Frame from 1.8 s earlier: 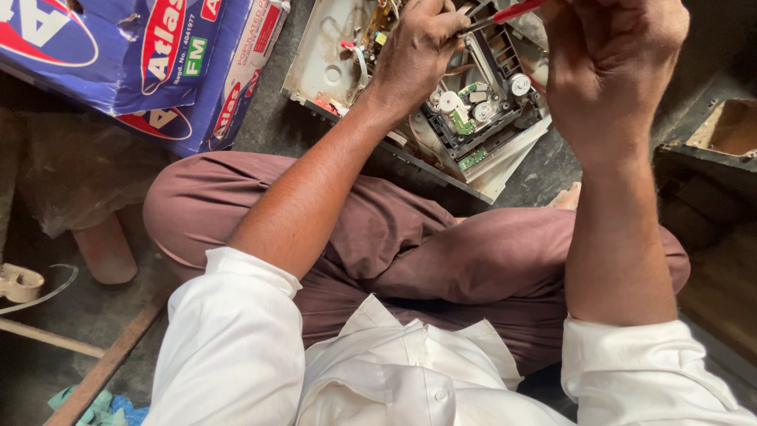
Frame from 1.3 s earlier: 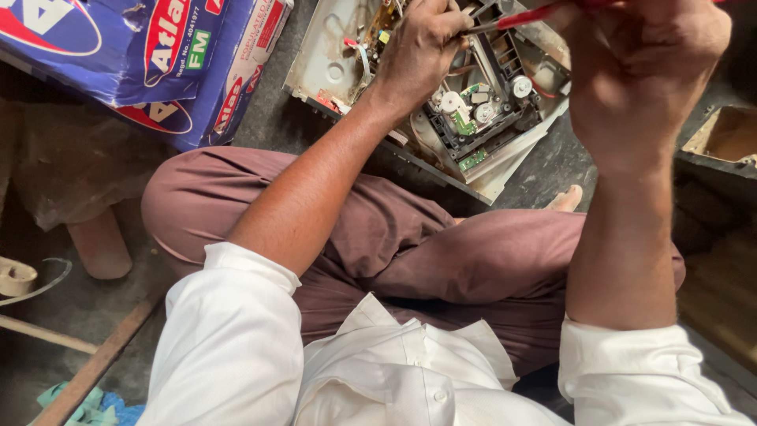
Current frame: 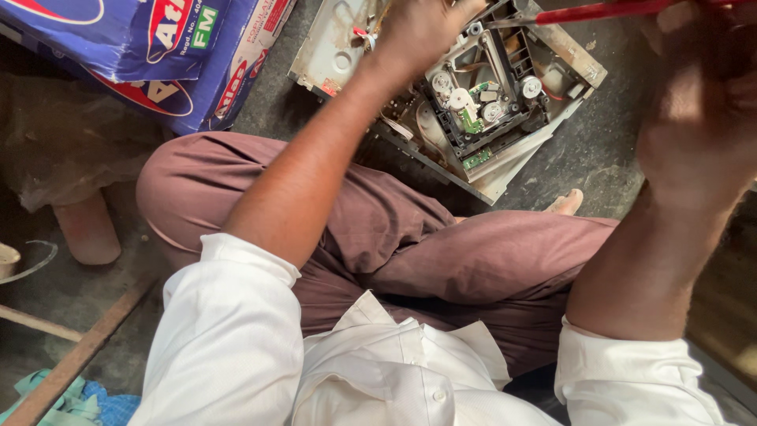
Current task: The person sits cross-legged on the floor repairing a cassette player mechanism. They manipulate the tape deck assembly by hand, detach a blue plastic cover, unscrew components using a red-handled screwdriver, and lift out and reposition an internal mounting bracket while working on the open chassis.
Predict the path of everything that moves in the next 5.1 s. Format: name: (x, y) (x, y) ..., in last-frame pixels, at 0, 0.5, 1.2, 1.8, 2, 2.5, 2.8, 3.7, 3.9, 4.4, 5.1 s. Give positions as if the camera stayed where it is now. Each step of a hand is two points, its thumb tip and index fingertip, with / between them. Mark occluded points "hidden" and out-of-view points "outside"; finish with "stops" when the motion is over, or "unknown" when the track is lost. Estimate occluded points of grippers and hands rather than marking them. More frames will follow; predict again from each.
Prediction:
red-handled screwdriver: (633, 8) (567, 25) (554, 28) (551, 61) (534, 102) (565, 101) (572, 89) (588, 81) (586, 87) (593, 82) (608, 63)
left hand: (470, 16)/(462, 12) (447, 47)/(457, 46) (452, 55)/(458, 42) (450, 74)/(449, 53) (451, 75)/(451, 53) (427, 73)/(439, 45) stops
right hand: (670, 33)/(684, 25) (569, 64)/(601, 23) (560, 57)/(593, 31) (541, 82)/(571, 45) (589, 112)/(612, 67) (645, 147)/(636, 98) (660, 159)/(642, 108) (652, 162)/(638, 123) (649, 164)/(637, 125) (649, 160)/(637, 128) (645, 154)/(634, 128)

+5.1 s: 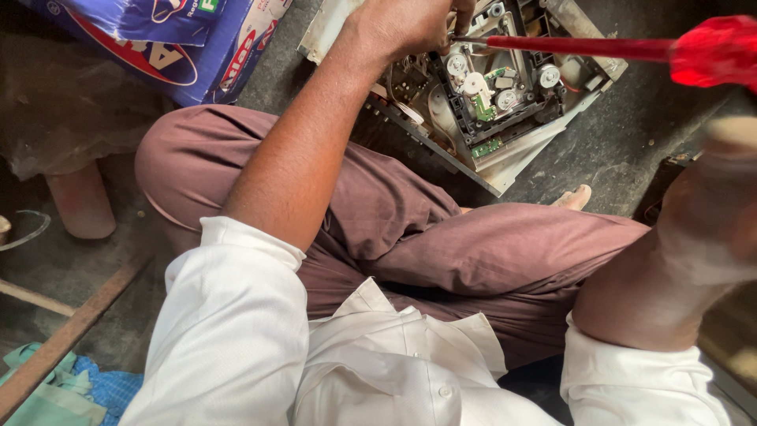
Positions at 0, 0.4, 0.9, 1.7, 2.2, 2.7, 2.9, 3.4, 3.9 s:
red-handled screwdriver: (651, 50) (657, 49) (653, 57) (673, 46) (643, 61) (624, 71) stops

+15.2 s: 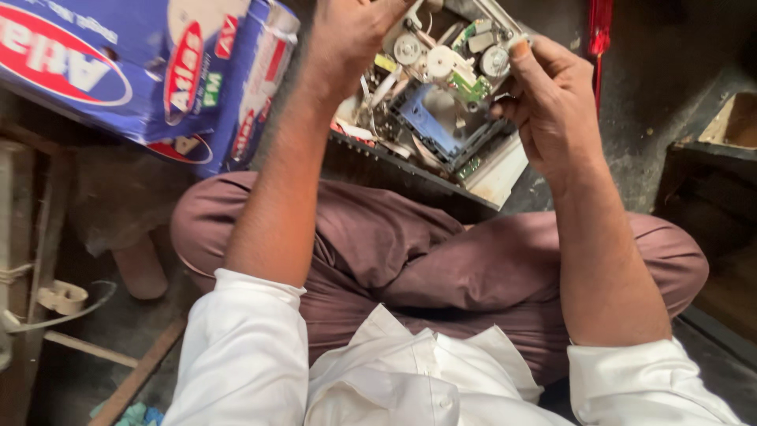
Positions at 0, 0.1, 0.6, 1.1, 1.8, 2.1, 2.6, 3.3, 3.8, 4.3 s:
metal drive mechanism with motors and gears: (457, 40) (464, 34) (443, 21) (462, 44) (465, 54) (467, 52) (468, 54) (465, 49) stops
left hand: outside/(388, 6) outside/(404, 21) outside outside (413, 11)/(485, 5) (416, 15)/(489, 5) (415, 16)/(490, 8) (405, 5)/outside (401, 5)/outside (399, 5)/outside
right hand: (521, 43)/(497, 54) (537, 35)/(514, 52) (445, 115)/(445, 88) (531, 48)/outside (486, 73)/(515, 36) (487, 70)/(525, 31) (490, 72)/(521, 45) (481, 76)/(524, 40) (476, 81)/(514, 39) (477, 85)/(517, 27)

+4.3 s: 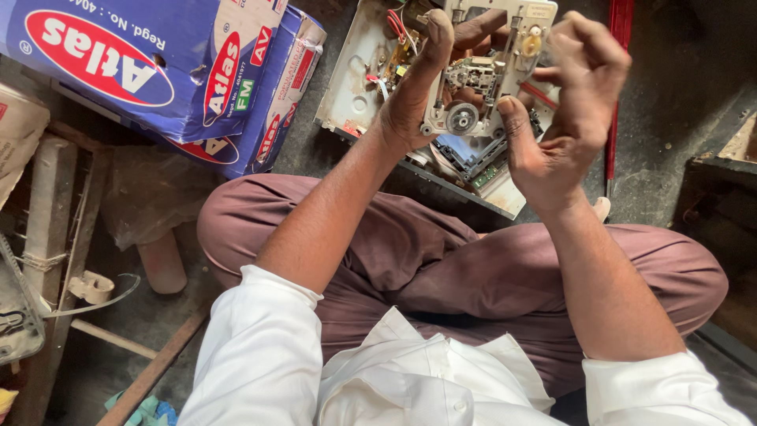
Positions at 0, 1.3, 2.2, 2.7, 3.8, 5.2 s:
left hand: (430, 25)/(501, 13) (442, 53)/(487, 22) (437, 40)/(499, 13) (440, 39)/(500, 16) (440, 37)/(498, 16) (442, 32)/(503, 14)

